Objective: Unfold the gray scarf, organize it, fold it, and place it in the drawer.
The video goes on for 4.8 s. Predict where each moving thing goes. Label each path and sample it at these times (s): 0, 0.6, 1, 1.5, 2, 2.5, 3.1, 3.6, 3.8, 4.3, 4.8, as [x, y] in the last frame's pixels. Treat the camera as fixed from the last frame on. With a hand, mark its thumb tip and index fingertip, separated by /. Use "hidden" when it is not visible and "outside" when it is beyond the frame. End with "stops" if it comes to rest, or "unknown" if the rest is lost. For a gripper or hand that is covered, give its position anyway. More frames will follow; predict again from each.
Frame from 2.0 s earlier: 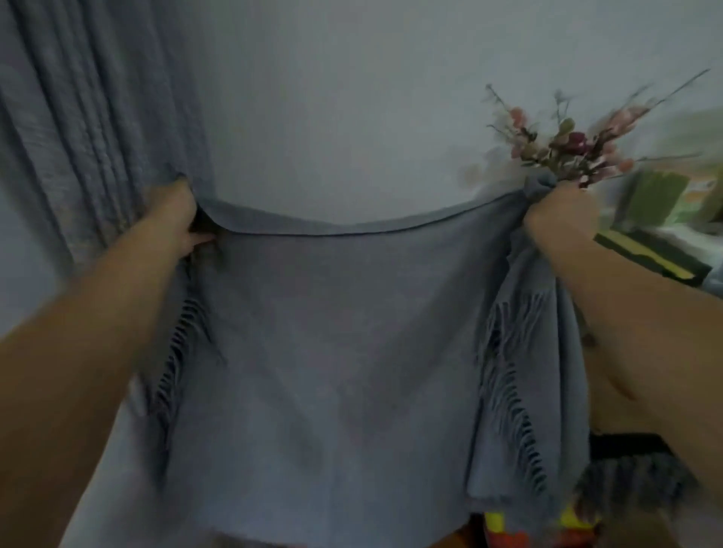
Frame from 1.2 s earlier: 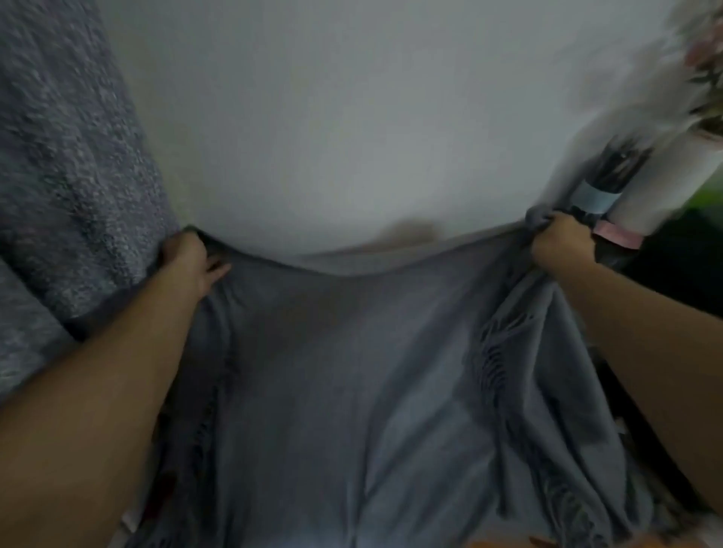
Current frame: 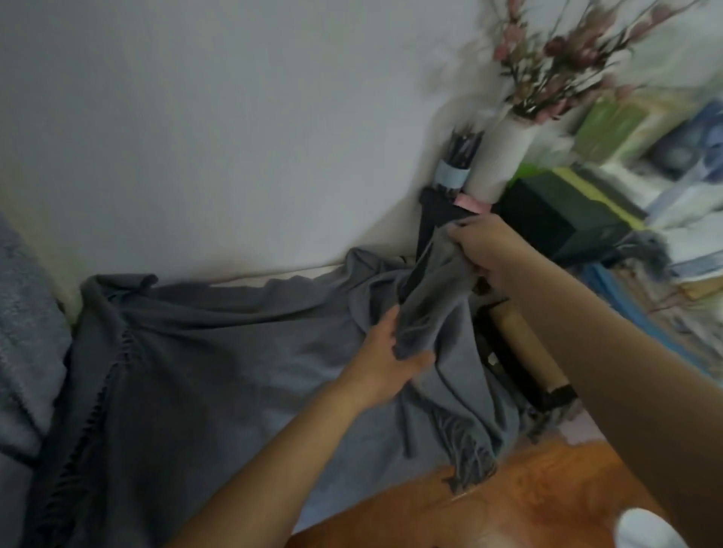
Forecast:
gray fringed scarf: [277, 384] [427, 387] [449, 387] [470, 402] [448, 385] [479, 383] [486, 378] [546, 387] [548, 389] [554, 388] [548, 379]
left hand: [436, 353]/[398, 308] [436, 317]/[426, 319] [346, 403]/[353, 383] [467, 471]/[462, 471] [538, 405]/[532, 401] [690, 319]/[674, 312] [595, 420]/[561, 386] [719, 354]/[668, 310] [711, 331]/outside outside [662, 351]/[661, 333]
right hand: [448, 227]/[443, 233] [506, 192]/[485, 187] [498, 178]/[486, 176] [528, 216]/[522, 211] [585, 341]/[563, 327] [690, 259]/[682, 258] outside outside/[711, 303] outside/[697, 311] outside/[718, 332] outside

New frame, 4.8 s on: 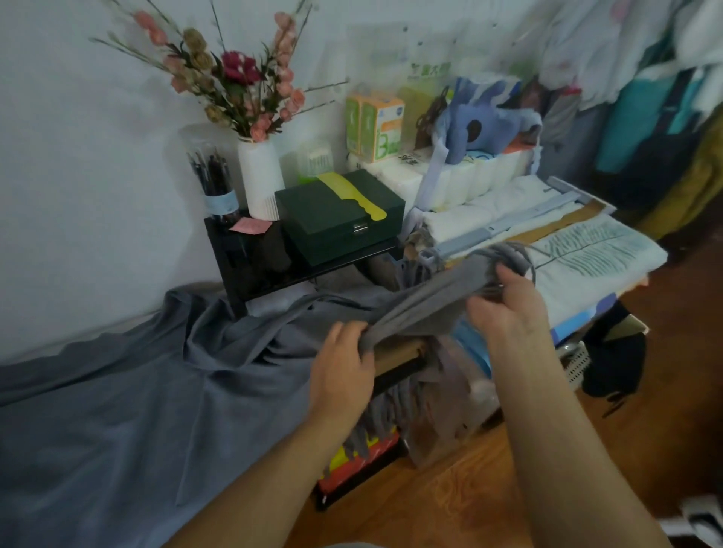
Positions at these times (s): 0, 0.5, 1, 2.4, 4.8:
gray fringed scarf: [198, 407] [169, 415] [160, 426] [177, 426] outside
left hand: [367, 343]/[368, 324] [246, 412]/[256, 383] [245, 423]/[262, 405] [289, 458]/[254, 421] outside
right hand: [494, 262]/[481, 259] [396, 366]/[392, 359] [412, 333]/[412, 334] [454, 262]/[461, 248] outside

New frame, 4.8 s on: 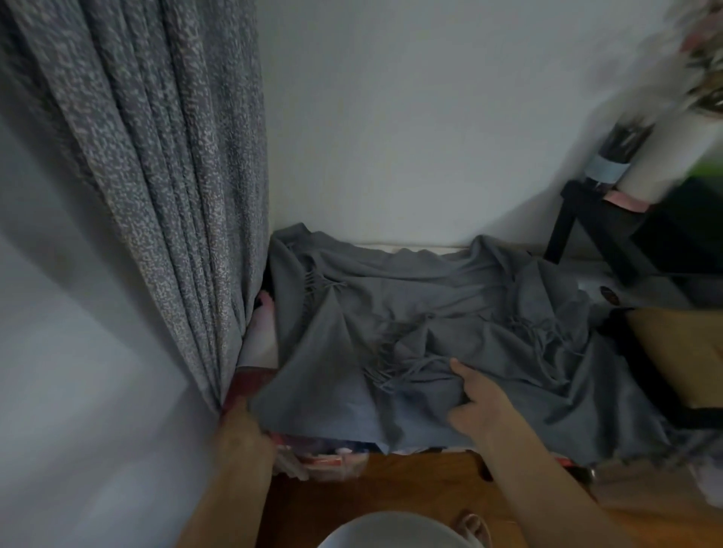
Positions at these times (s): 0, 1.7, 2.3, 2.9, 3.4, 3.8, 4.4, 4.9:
gray fringed scarf: [446, 345] [435, 350] [462, 352] [456, 359] [453, 357] [451, 355] [456, 343] [451, 344]
left hand: [251, 395]/[256, 392] [236, 410]/[237, 406] [355, 380]/[346, 396] [348, 388]/[358, 377] [343, 385]/[350, 374] [342, 379]/[348, 383] [340, 373]/[343, 376] [349, 372]/[358, 366]
right hand: [445, 357]/[424, 362] [453, 358]/[436, 357] [375, 353]/[374, 357] [357, 380]/[347, 372] [351, 381]/[346, 362] [376, 354]/[362, 357] [406, 338]/[395, 344] [356, 370]/[355, 352]

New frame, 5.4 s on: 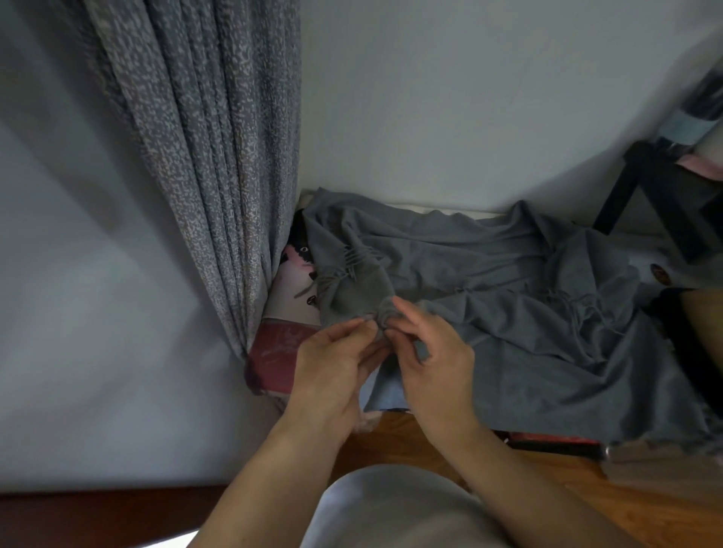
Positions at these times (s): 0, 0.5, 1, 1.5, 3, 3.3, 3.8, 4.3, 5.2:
gray fringed scarf: [497, 311] [498, 314] [513, 313] [553, 292] [494, 278] [495, 275] [490, 296] [490, 297] [546, 267]
left hand: [376, 327]/[382, 324] [383, 322]/[383, 315] [365, 240]/[377, 236] [407, 144]/[388, 86] [312, 76]/[314, 42] [308, 100]/[312, 78] [330, 314]/[323, 320] [335, 313]/[325, 319] [489, 299]/[480, 285]
right hand: [393, 329]/[394, 297] [390, 341]/[386, 297] [411, 342]/[426, 297] [499, 311]/[484, 286] [535, 309]/[539, 300] [549, 296]/[547, 287] [515, 310]/[506, 316] [526, 310]/[526, 310] [488, 285]/[479, 288]

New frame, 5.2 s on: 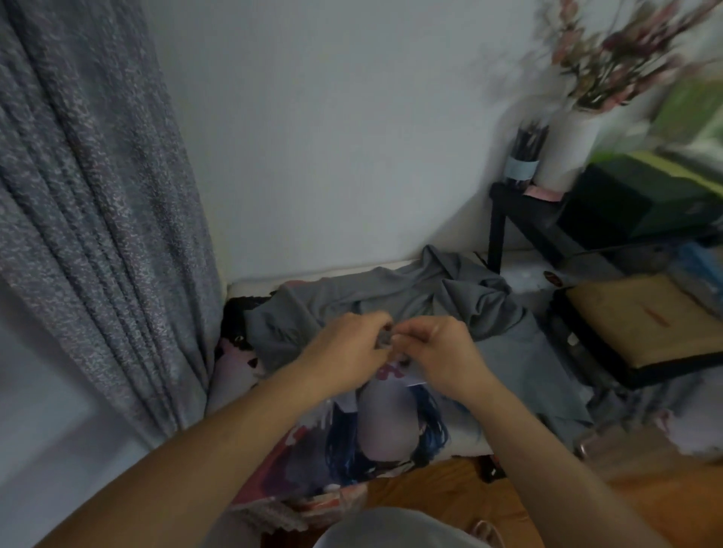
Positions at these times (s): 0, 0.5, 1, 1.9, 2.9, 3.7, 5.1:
gray fringed scarf: [435, 307] [449, 323] [447, 325] [455, 323] [414, 307] [412, 315] [389, 315]
left hand: [399, 347]/[389, 336] [382, 325]/[392, 332] [369, 324]/[389, 325] [384, 281]/[397, 282] [311, 240]/[317, 243] [430, 332]/[422, 287] [387, 342]/[365, 350]
right hand: [396, 334]/[387, 339] [464, 390]/[461, 356] [458, 403]/[473, 347] [478, 409]/[488, 394] [503, 346]/[508, 348] [449, 302]/[438, 298] [440, 312]/[436, 315]

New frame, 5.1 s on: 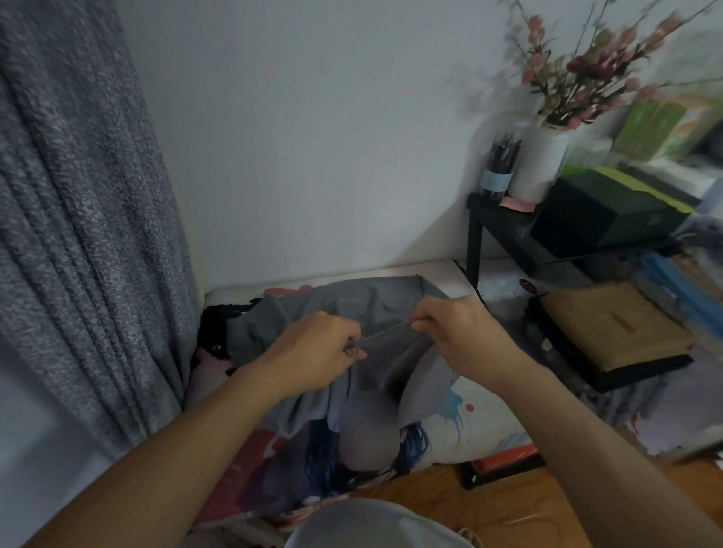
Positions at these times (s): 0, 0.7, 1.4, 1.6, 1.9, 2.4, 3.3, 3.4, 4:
gray fringed scarf: [367, 322] [368, 330] [379, 121] [419, 114] [462, 98] [391, 140] [390, 338] [387, 354] [371, 332]
left hand: [365, 350]/[343, 358] [329, 286]/[320, 302] outside outside outside outside [282, 390]/[284, 403] [261, 396]/[258, 416] [393, 402]/[389, 392]
right hand: [417, 319]/[413, 322] [472, 343]/[461, 339] outside outside outside outside [478, 367]/[491, 388] [466, 391]/[472, 414] [378, 375]/[385, 393]

